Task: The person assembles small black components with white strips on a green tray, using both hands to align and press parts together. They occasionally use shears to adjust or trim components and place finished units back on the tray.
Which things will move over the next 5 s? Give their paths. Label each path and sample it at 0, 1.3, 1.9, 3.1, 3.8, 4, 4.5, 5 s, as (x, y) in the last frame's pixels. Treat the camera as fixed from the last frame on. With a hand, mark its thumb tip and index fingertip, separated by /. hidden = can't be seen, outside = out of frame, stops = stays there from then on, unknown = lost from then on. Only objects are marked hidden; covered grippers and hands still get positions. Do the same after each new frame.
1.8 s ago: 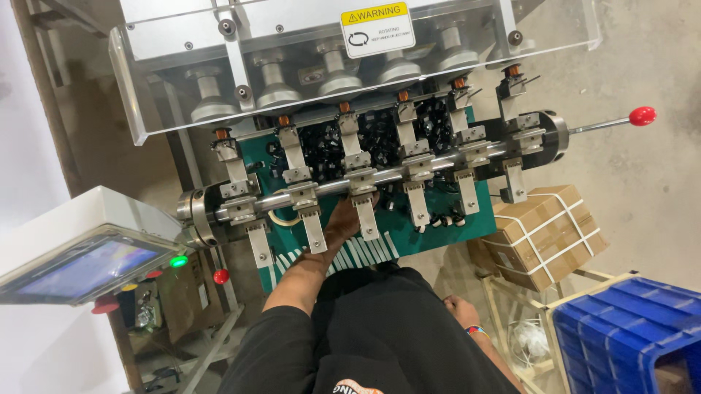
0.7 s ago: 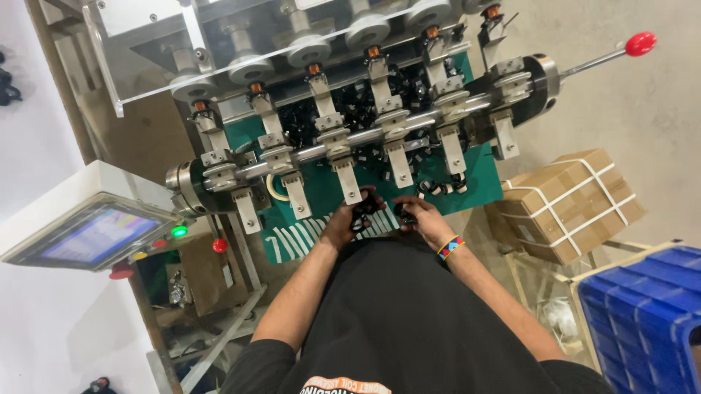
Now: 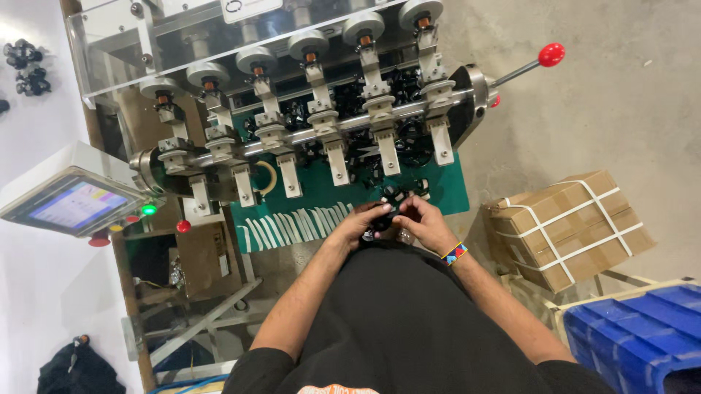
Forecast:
handful of black bobbins: (381, 217) (379, 219) (376, 223) (351, 212) (334, 235) (332, 230) (309, 243) (302, 228)
black plastic bobbin: hidden hidden hidden (341, 211) (347, 190) stops
black plastic bobbin: hidden hidden hidden hidden hidden (320, 225) (301, 207) (301, 202)
left hand: (387, 205)/(393, 207) (387, 211)/(386, 202) (382, 205)/(385, 202) (358, 218)/(350, 200) (335, 218)/(342, 212) (330, 211)/(332, 203) (310, 238)/(316, 226) (294, 236)/(291, 221)
right hand: (394, 219)/(400, 210) (412, 208)/(403, 192) (393, 215)/(387, 205) (369, 204)/(366, 203) (366, 184)/(365, 183) (341, 225)/(339, 208) (331, 201)/(330, 197) (305, 234)/(308, 225)

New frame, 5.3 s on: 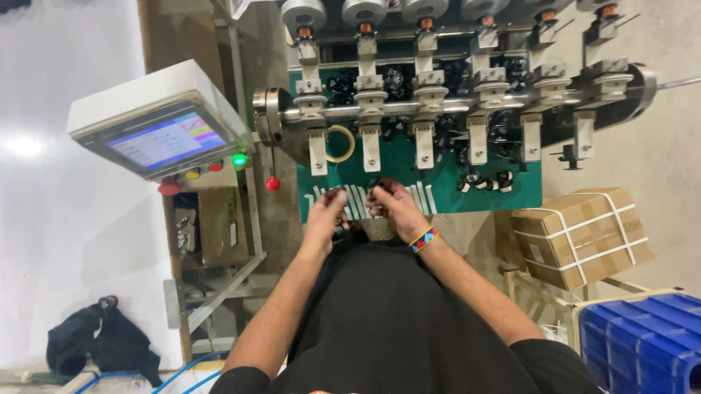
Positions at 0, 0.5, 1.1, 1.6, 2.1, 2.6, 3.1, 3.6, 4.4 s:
handful of black bobbins: (337, 219) (330, 210) (327, 211) (337, 211) (343, 204) (329, 182) hidden hidden hidden
left hand: (342, 195)/(345, 191) (342, 213)/(339, 198) (339, 214)/(330, 200) (347, 219)/(345, 207) (344, 216)/(334, 204) (313, 201)/(315, 194) (328, 234)/(322, 237) (317, 259)/(313, 266) (359, 302)/(351, 307)
right hand: (379, 189)/(375, 184) (379, 183)/(377, 182) (374, 180)/(372, 177) (375, 178)/(373, 176) (355, 202)/(346, 205) (334, 180)/(329, 182) (331, 204)/(325, 201) (455, 199)/(466, 175) (464, 200)/(456, 178)

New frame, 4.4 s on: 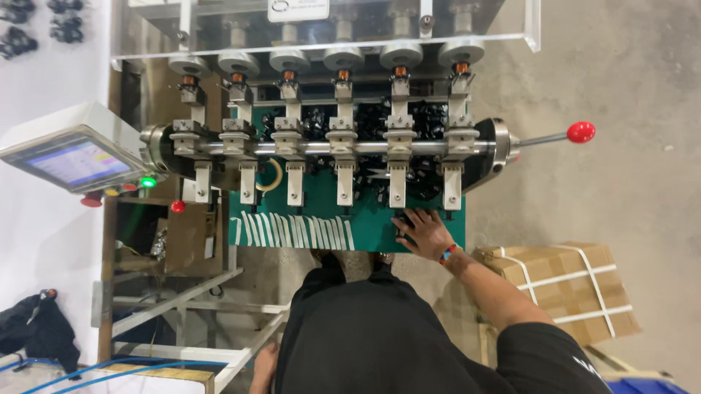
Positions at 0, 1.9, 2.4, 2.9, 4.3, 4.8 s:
black cloth: (36, 332) (36, 332) (36, 332) (36, 332) (25, 326) (149, 301)
left hand: (289, 331)/(284, 335) (292, 344)/(288, 345) (292, 337)/(291, 345) (265, 364)/(283, 373) (39, 324)/(31, 327) (166, 333)/(127, 325)
right hand: (400, 240)/(394, 218) (343, 233)/(334, 220) (282, 269)/(270, 261) (230, 326)/(219, 320) (329, 297)/(331, 289) (162, 318)/(138, 312)

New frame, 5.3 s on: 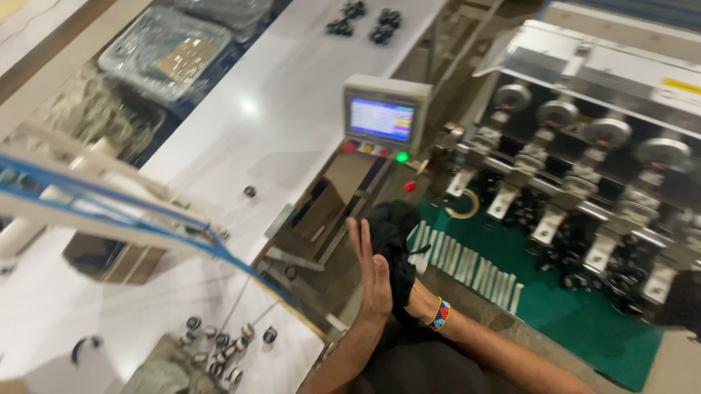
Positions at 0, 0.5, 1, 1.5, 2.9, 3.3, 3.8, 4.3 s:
black cloth: (394, 246) (482, 266) (525, 276) (479, 307) (443, 244) (411, 233) (426, 235) (374, 226)
left hand: (379, 259)/(365, 221) (505, 302)/(496, 246) (555, 338)/(542, 290) (312, 210)/(296, 186) (448, 251)/(442, 213) (396, 196)/(409, 208) (421, 227)/(426, 221) (370, 202)/(367, 208)
right hand: (384, 277)/(374, 255) (455, 285)/(449, 261) (528, 268)/(514, 260) (483, 299)/(484, 297) (467, 234)/(435, 227) (410, 241)/(407, 231) (415, 227)/(404, 230) (402, 236)/(404, 209)

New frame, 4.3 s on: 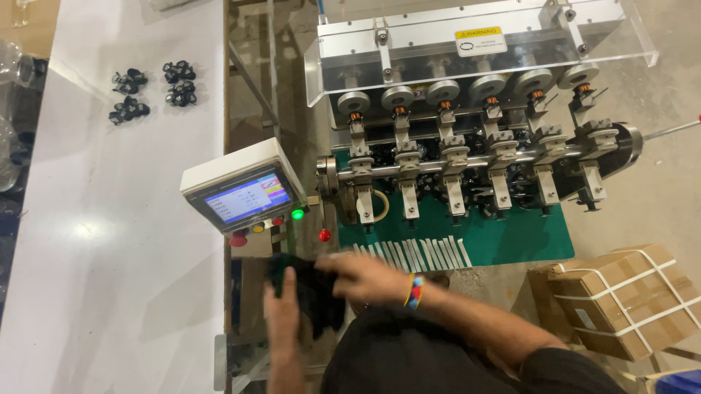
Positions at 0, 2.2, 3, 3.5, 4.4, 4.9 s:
black cloth: (310, 293) hidden (326, 289) (283, 301) (167, 332) (167, 332)
roll of masking tape: (375, 206) (375, 206) (375, 206) (375, 206) (376, 207) (420, 252)
right hand: (342, 289)/(326, 263) (371, 279)/(361, 261) (319, 291)/(318, 287) (354, 301)/(331, 284) (384, 218)/(387, 214) (419, 267)/(416, 259)

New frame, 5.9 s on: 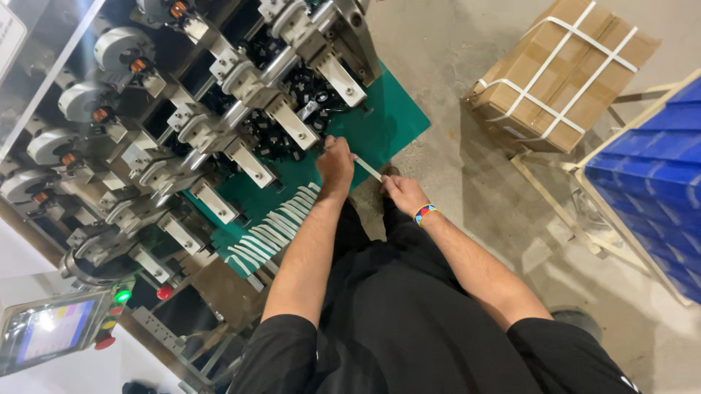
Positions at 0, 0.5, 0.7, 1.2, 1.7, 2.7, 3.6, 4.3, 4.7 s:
roll of masking tape: (389, 182) (384, 195) (379, 201) (379, 183) (370, 198) (370, 198) (357, 200) (354, 217) (350, 201)
white tape strip: hidden hidden hidden hidden (358, 191) (351, 171) stops
left hand: (360, 148)/(349, 146) (370, 184)/(351, 162) (379, 195)/(368, 187) (356, 156)/(340, 145) (357, 179)/(346, 180) (345, 167)/(332, 165) (337, 169)/(325, 170) (352, 214)/(344, 207) (328, 175)/(318, 170)
right hand: (375, 170)/(377, 185) (368, 202)/(377, 199) (364, 208)/(372, 206) (360, 170)/(374, 165) (363, 197)/(363, 204) (358, 188)/(360, 202) (349, 193)/(351, 207) (345, 228)/(346, 210) (342, 194)/(347, 207)

